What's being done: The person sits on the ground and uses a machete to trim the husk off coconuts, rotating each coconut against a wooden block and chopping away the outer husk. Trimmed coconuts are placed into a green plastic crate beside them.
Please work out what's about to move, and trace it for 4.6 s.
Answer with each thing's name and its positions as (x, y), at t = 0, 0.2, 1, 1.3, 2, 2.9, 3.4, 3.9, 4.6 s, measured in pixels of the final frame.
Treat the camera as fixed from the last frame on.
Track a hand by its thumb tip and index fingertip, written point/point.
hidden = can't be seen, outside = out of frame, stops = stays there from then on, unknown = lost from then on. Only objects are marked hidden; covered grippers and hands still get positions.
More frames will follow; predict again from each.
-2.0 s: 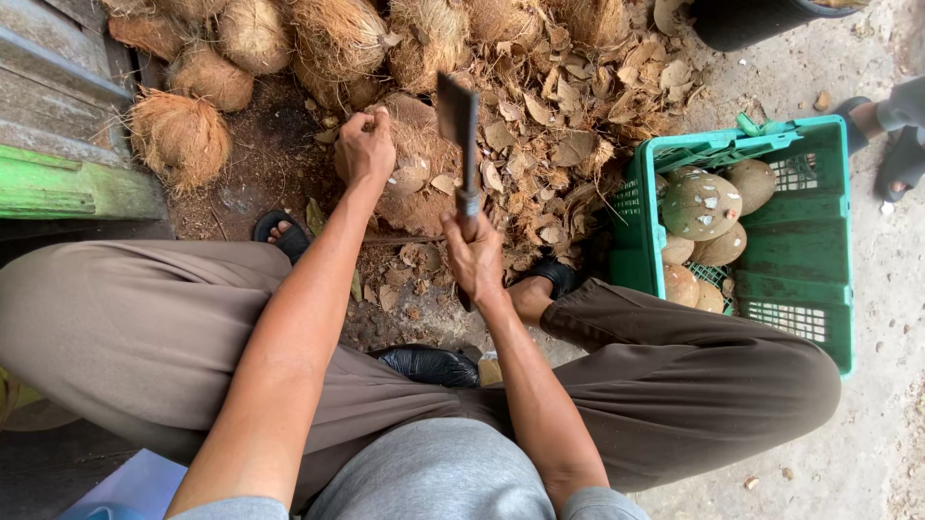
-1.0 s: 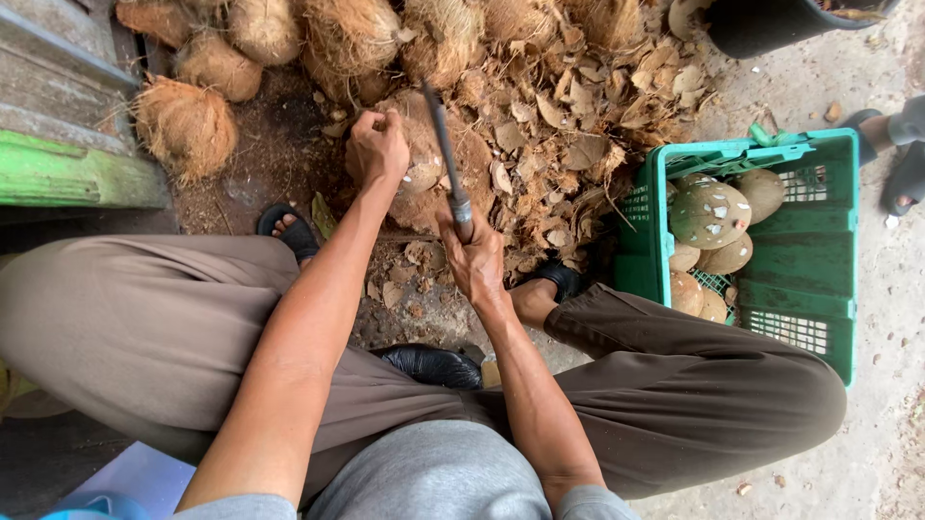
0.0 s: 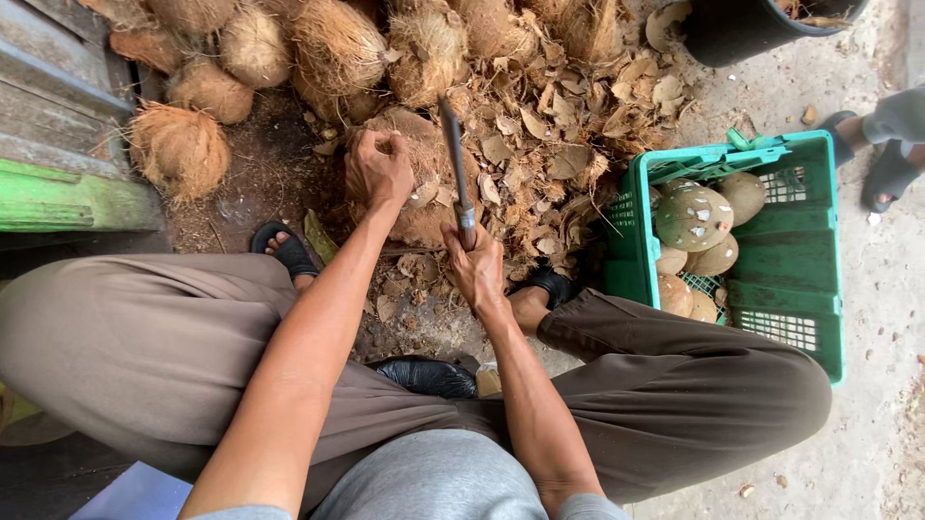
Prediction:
machete with wooden handle: (461, 191) (453, 205) (471, 200) (472, 190) (495, 177) (459, 207) (473, 177) (478, 180) (456, 207)
left hand: (396, 132)/(388, 143) (395, 131)/(389, 145) (418, 155)/(384, 134) (397, 129)/(392, 135) (400, 128)/(393, 136) (398, 140)/(369, 134) (403, 128)/(392, 135) (401, 126)/(388, 130) (395, 133)/(390, 144)
right hand: (445, 229)/(451, 248) (447, 236)/(446, 243) (460, 232)/(464, 235) (453, 229)/(459, 245) (461, 215)/(466, 239) (444, 233)/(457, 248) (454, 217)/(466, 244) (454, 216)/(466, 245) (446, 237)/(459, 262)

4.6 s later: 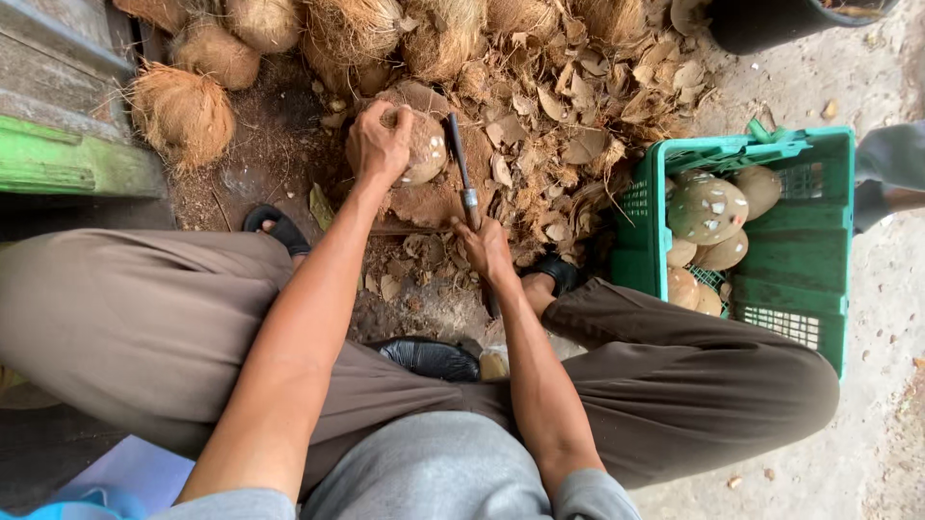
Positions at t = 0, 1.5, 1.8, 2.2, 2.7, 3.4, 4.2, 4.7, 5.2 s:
machete with wooden handle: (467, 188) (464, 181) (470, 181) (459, 191) (472, 179) (516, 187) (488, 171) (512, 167) (475, 181)
partly trimmed coconut: (409, 147) (406, 156) (408, 156) (406, 153) (384, 147) (385, 148) (413, 147) (420, 147) (423, 147)
left hand: (409, 106)/(402, 118) (420, 131)/(386, 115) (425, 134)/(397, 116) (429, 133)/(371, 110) (396, 121)/(363, 108) (391, 116)/(358, 118) (417, 101)/(402, 106) (424, 98)/(417, 107) (433, 90)/(422, 89)
right hand: (455, 218)/(467, 244) (449, 219)/(461, 240) (451, 215)/(457, 230) (448, 221)/(457, 235) (457, 215)/(469, 228) (507, 220)/(510, 228) (470, 210)/(480, 228) (481, 203)/(488, 224) (457, 211)/(466, 234)

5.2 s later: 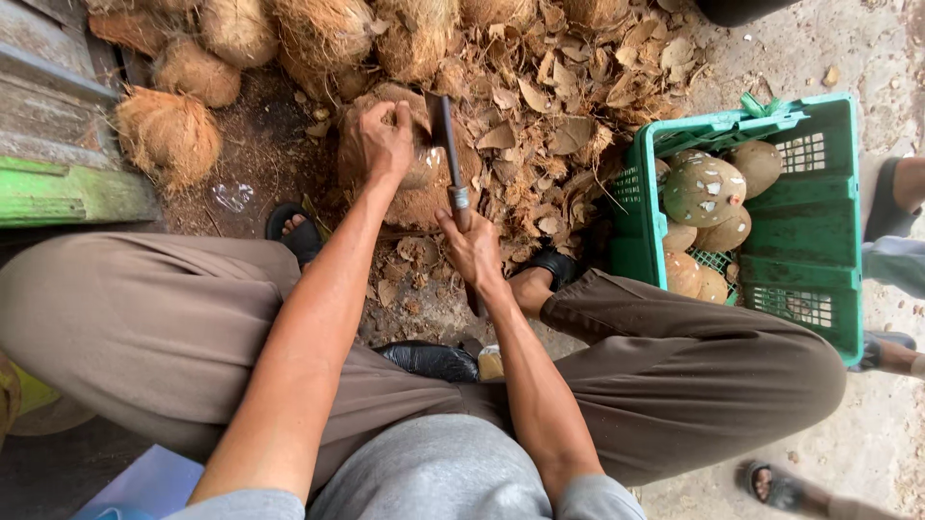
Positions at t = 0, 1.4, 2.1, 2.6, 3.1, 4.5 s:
machete with wooden handle: (455, 181) (456, 185) (457, 189) (439, 199) (485, 162) (454, 180)
partly trimmed coconut: (402, 150) (405, 152) (405, 152) (379, 158) (396, 157) (391, 161)
left hand: (406, 92)/(396, 92) (411, 106)/(400, 108) (408, 109)/(399, 109) (366, 117)/(360, 119) (398, 116)/(396, 125) (398, 133)/(376, 120)
right hand: (439, 212)/(450, 235) (440, 209)/(454, 233) (444, 219)/(444, 233) (430, 231)/(439, 249) (457, 205)/(463, 229) (438, 211)/(446, 231)

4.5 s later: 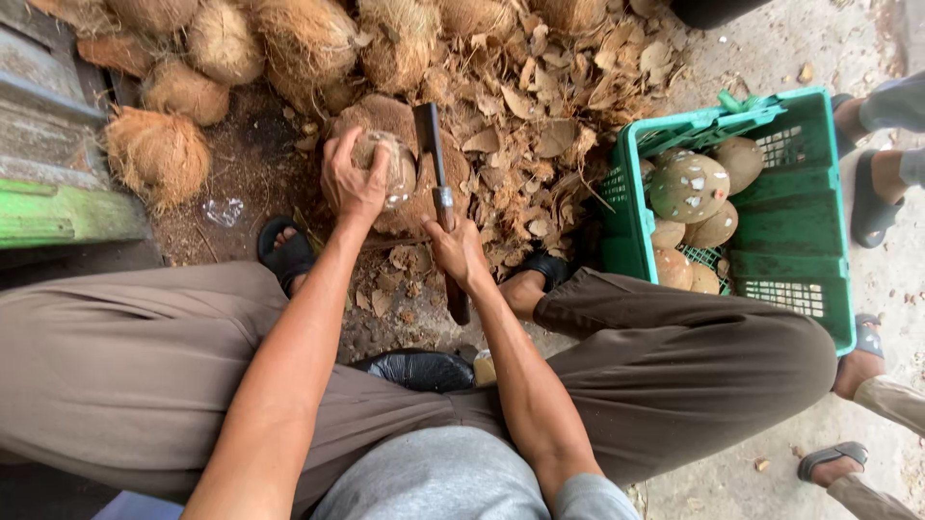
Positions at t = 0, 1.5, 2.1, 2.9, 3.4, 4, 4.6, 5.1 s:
machete with wooden handle: (441, 185) (445, 191) (438, 189) (431, 184) (450, 169) (426, 200) (426, 198) (424, 185)
left hand: (384, 140)/(362, 129) (394, 152)/(364, 138) (364, 121)/(366, 134) (369, 122)/(369, 137) (366, 124)/(368, 136) (368, 134)/(348, 128) (361, 118)/(358, 127) (361, 124)/(359, 133)

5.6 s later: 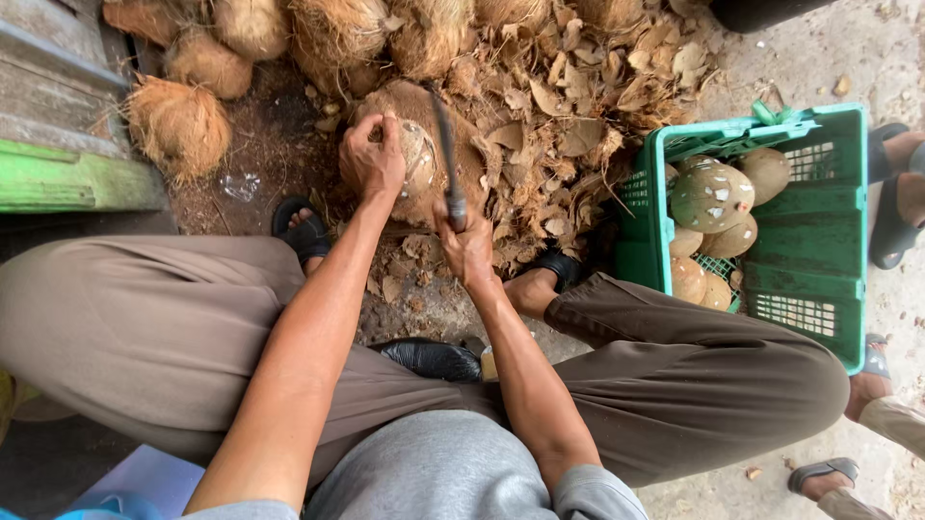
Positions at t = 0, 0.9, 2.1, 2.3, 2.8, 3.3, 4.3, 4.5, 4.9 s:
machete with wooden handle: (452, 182) (465, 183) (453, 191) (468, 180) (494, 159) (469, 177) (442, 183) (440, 197) (445, 186)
left hand: (392, 109)/(385, 122) (423, 118)/(410, 131) (403, 123)/(368, 122) (385, 113)/(383, 128) (386, 114)/(386, 124) (383, 108)/(386, 127) (375, 116)/(378, 134) (379, 109)/(378, 126) (374, 116)/(374, 132)
right hand: (442, 206)/(450, 234) (446, 209)/(462, 234) (438, 219)/(449, 232) (455, 215)/(463, 231) (457, 207)/(461, 230) (441, 204)/(447, 228) (426, 215)/(437, 237) stops

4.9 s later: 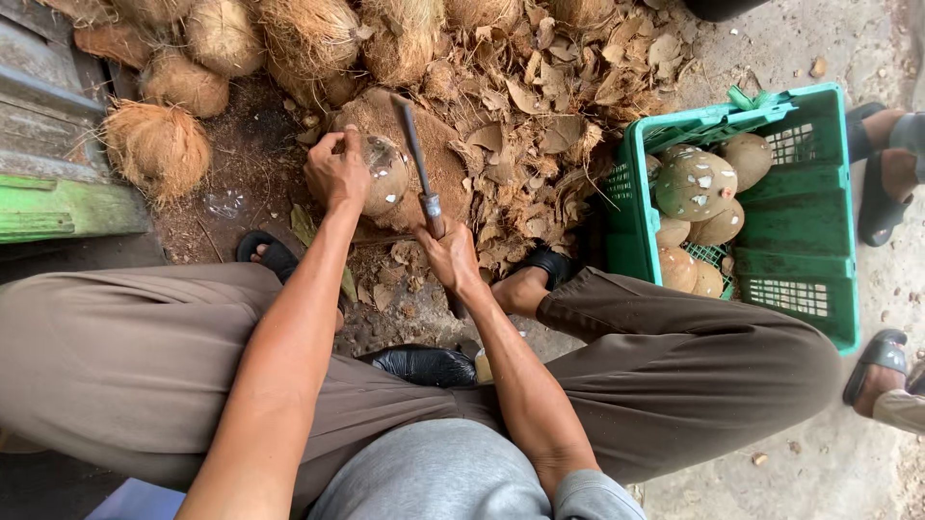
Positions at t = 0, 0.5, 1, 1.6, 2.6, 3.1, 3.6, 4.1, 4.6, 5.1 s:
machete with wooden handle: (426, 191) (422, 198) (420, 204) (443, 186) (442, 182) (444, 194) (434, 197) (449, 192) (436, 206) (444, 195)
left hand: (350, 125)/(352, 141) (363, 130)/(349, 143) (353, 124)/(347, 134) (359, 128)/(345, 135) (361, 132)/(352, 143) (353, 142)/(345, 148) (383, 146)/(354, 141) (374, 137)/(351, 146) (391, 154)/(357, 149) (372, 154)/(347, 147)
right hand: (415, 222)/(429, 241) (413, 236)/(433, 262) (421, 231)/(426, 244) (426, 217)/(436, 238) (422, 217)/(432, 243) (423, 220)/(430, 238) (421, 228)/(434, 246) (437, 226)/(442, 247) (432, 240)/(436, 260) (426, 233)/(435, 254)

